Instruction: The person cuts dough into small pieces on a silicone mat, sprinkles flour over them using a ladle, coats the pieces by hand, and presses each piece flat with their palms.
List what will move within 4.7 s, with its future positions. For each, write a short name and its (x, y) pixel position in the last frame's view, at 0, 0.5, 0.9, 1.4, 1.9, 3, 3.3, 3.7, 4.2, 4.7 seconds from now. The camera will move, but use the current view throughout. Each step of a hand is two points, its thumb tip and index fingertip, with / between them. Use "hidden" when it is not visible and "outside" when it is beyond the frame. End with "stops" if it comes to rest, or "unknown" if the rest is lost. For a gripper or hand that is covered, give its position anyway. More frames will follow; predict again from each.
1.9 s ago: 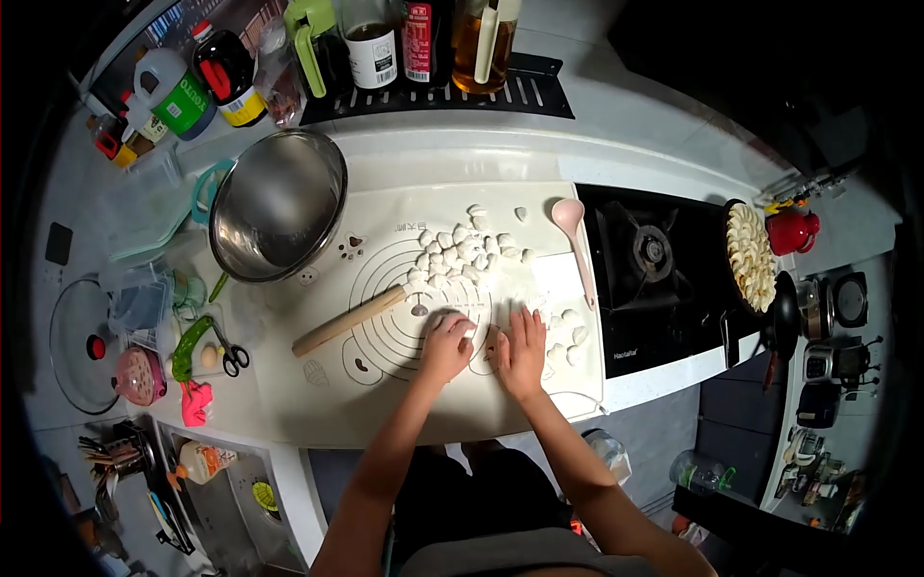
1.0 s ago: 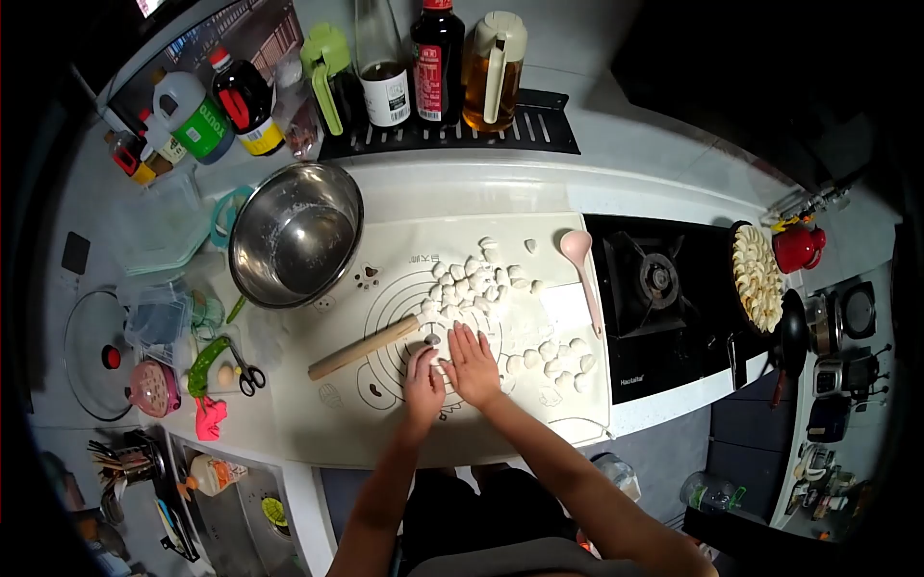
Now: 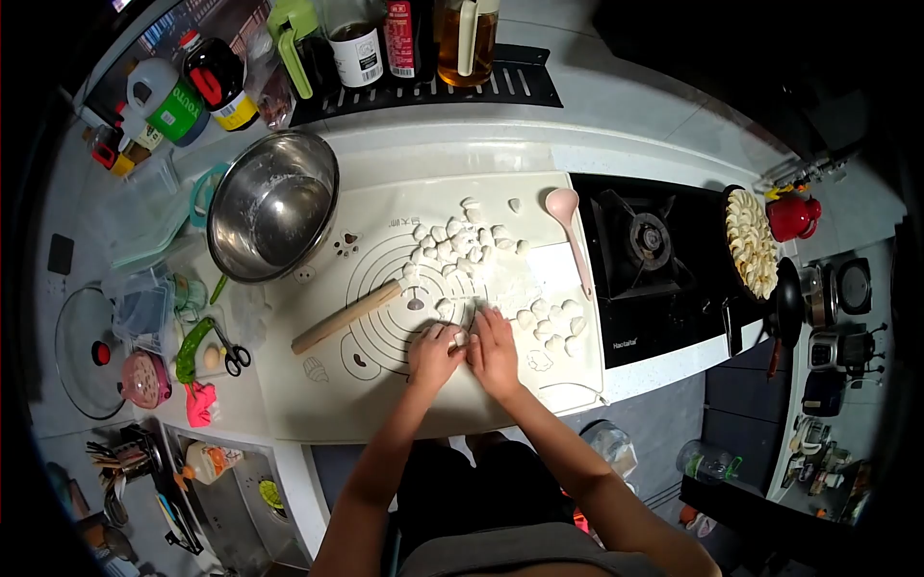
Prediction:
left hand: (464, 345)/(458, 328) (437, 317)/(450, 298) (463, 336)/(455, 324) (402, 344)/(400, 325) (452, 289)/(453, 279) (427, 323)/(432, 305) (457, 284)/(463, 269) (449, 328)/(447, 308) (405, 339)/(399, 313) (473, 282)/(467, 270)
right hand: (474, 337)/(478, 312) (430, 329)/(458, 290) (485, 323)/(502, 293) (415, 335)/(433, 297) (488, 324)/(507, 296) (450, 327)/(465, 295) (493, 332)/(505, 305) (486, 343)/(492, 319) (416, 322)/(438, 287) (485, 324)/(498, 295)

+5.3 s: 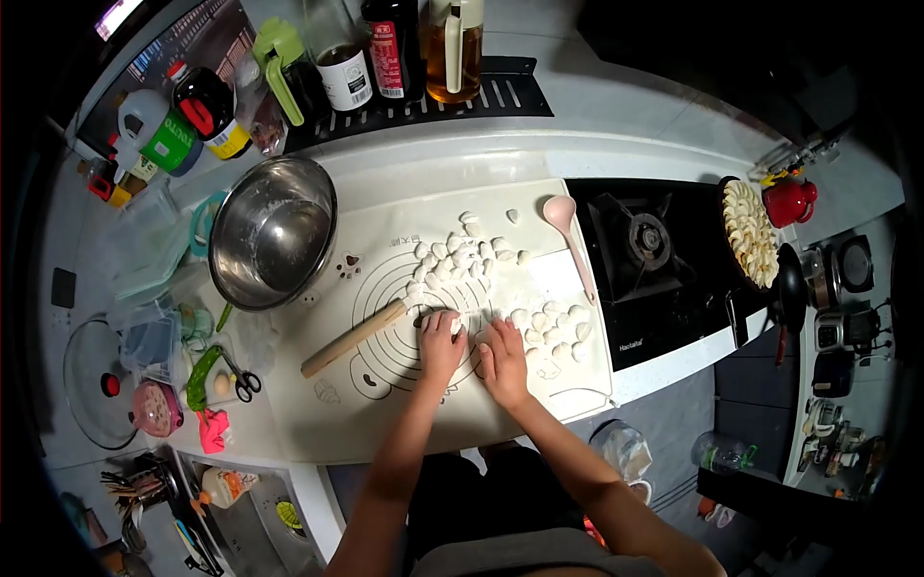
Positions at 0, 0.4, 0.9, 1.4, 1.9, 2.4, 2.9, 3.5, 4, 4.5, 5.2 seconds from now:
wooden rolling pin: (354, 338) (354, 338) (354, 338) (354, 338) (354, 338) (354, 338) (354, 338) (354, 338) (354, 338) (354, 338) (330, 318)
bunch of small white dough pieces: (459, 257) (459, 257) (459, 257) (459, 257) (459, 257) (459, 257) (459, 257) (459, 257) (459, 254) (437, 273) (407, 300)
left hand: (463, 329)/(456, 314) (405, 357)/(395, 333) (451, 321)/(447, 303) (467, 359)/(457, 333) (415, 366)/(405, 342) (443, 317)/(445, 298) (456, 346)/(447, 320) (446, 353)/(435, 326) (436, 318)/(438, 301) (409, 311)/(407, 296) (441, 331)/(444, 303)
right hand: (485, 348)/(488, 326) (417, 338)/(439, 302) (484, 335)/(501, 303) (483, 351)/(490, 327) (428, 339)/(463, 308) (471, 353)/(465, 332) (469, 344)/(473, 320) (437, 345)/(448, 309) (486, 259)/(502, 238) (451, 231)/(453, 214) (461, 351)/(457, 330)

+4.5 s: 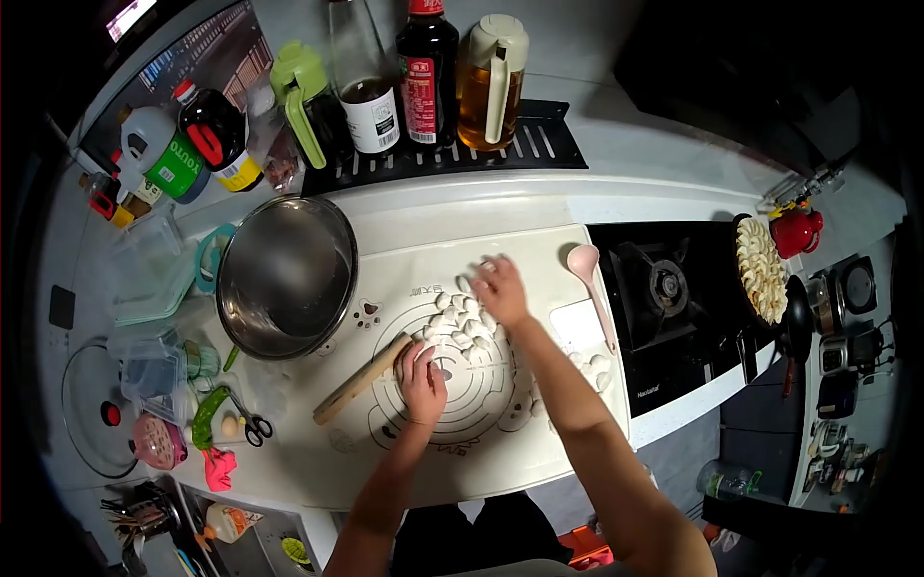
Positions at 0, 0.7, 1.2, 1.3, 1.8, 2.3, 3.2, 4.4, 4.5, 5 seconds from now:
wooden rolling pin: (362, 378) (351, 369) (345, 365) stops
bunch of small white dough pieces: (461, 326) (428, 353) (424, 364) (426, 363) (410, 356) stops
left hand: (431, 365)/(430, 350) (463, 384)/(466, 356) (454, 414)/(449, 393) (454, 401)/(445, 381) (440, 396)/(438, 385) (440, 397)/(438, 386) (419, 390)/(416, 373) (460, 408)/(466, 392) (444, 407)/(451, 391) (432, 414)/(427, 408)
right hand: (475, 281)/(477, 263) (484, 405)/(481, 384) (476, 380)/(470, 366) (482, 380)/(477, 368) (478, 380)/(463, 365) (465, 383)/(483, 350) (440, 392)/(437, 376) (481, 386)/(492, 357) (456, 380)/(480, 348) (497, 381)/(507, 352)

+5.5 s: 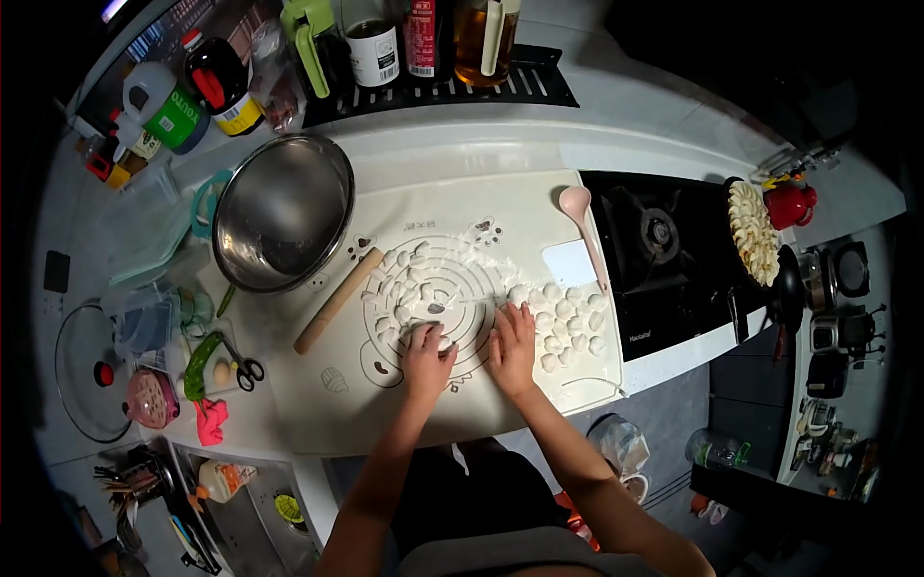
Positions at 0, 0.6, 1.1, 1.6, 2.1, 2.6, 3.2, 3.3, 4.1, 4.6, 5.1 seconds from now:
left hand: (450, 344)/(440, 326) (467, 332)/(463, 310) (425, 333)/(422, 317) (471, 330)/(468, 314) (402, 319)/(396, 308) (463, 327)/(463, 309) (411, 336)/(411, 309) (401, 338)/(400, 316) (462, 329)/(456, 317) (455, 337)/(452, 309) (394, 344)/(387, 329)
right hand: (495, 334)/(497, 312) (496, 338)/(498, 315) (436, 314)/(454, 281) (495, 304)/(508, 276) (436, 313)/(447, 278) (515, 311)/(522, 288) (425, 308)/(446, 272) (421, 312)/(443, 274) (489, 326)/(497, 304) (475, 327)/(479, 303) (430, 314)/(442, 278)

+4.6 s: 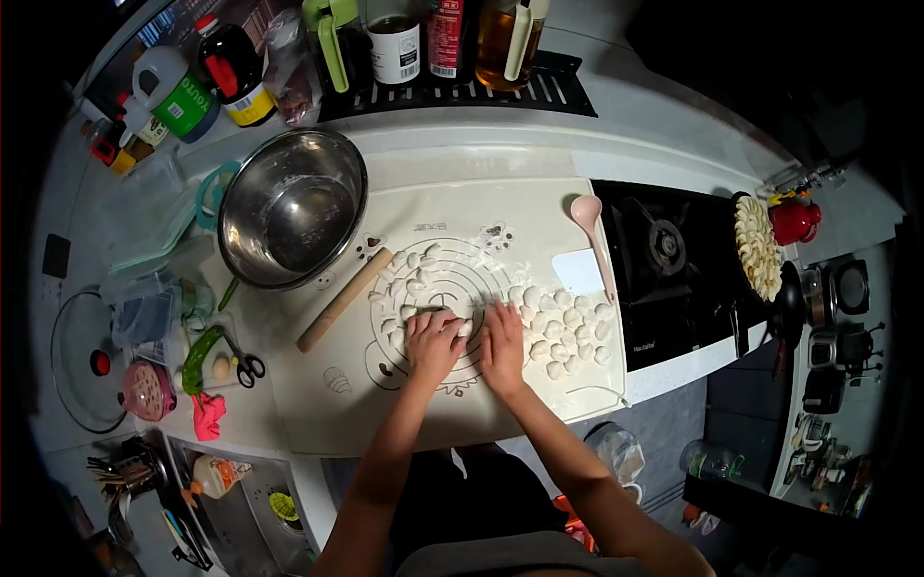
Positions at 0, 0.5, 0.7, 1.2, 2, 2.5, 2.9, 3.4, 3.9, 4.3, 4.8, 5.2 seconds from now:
left hand: (462, 341)/(461, 313) (401, 346)/(395, 331) (422, 346)/(412, 332) (441, 344)/(442, 325) (455, 332)/(463, 315) (418, 336)/(419, 323) (416, 320)/(414, 306) (443, 340)/(434, 330) (432, 340)/(428, 323) (402, 332)/(394, 319) (456, 336)/(452, 314) (392, 342)/(391, 321)
right hand: (483, 332)/(489, 309) (438, 317)/(451, 282) (481, 296)/(497, 266) (463, 334)/(470, 306) (506, 328)/(513, 301) (439, 321)/(459, 290) (446, 317)/(466, 281) (489, 333)/(499, 308) (433, 316)/(454, 286) (443, 315)/(464, 278) (495, 322)/(508, 296) (421, 313)/(452, 282)

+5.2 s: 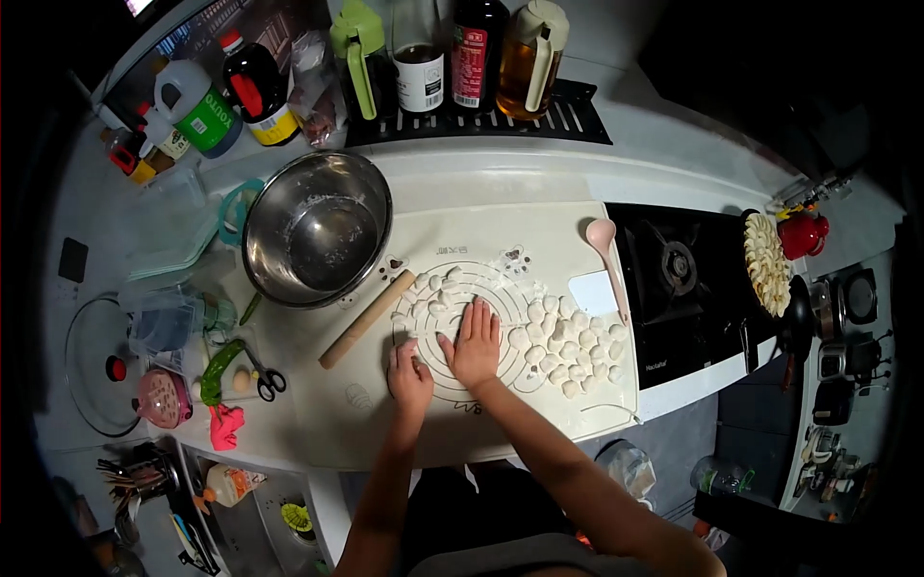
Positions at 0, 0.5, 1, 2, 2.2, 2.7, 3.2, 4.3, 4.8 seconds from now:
left hand: (413, 361)/(413, 341) (457, 332)/(453, 320) (433, 355)/(431, 336) (437, 363)/(440, 341) (426, 353)/(430, 336) (468, 347)/(468, 329) (421, 354)/(414, 328) (470, 356)/(465, 333) (424, 353)/(420, 328)
right hand: (442, 334)/(472, 304) (511, 320)/(531, 293) (452, 339)/(481, 310) (448, 341)/(473, 311) (433, 346)/(457, 309) (506, 326)/(523, 297) (434, 329)/(461, 297) (489, 349)/(498, 326) (434, 344)/(451, 310)

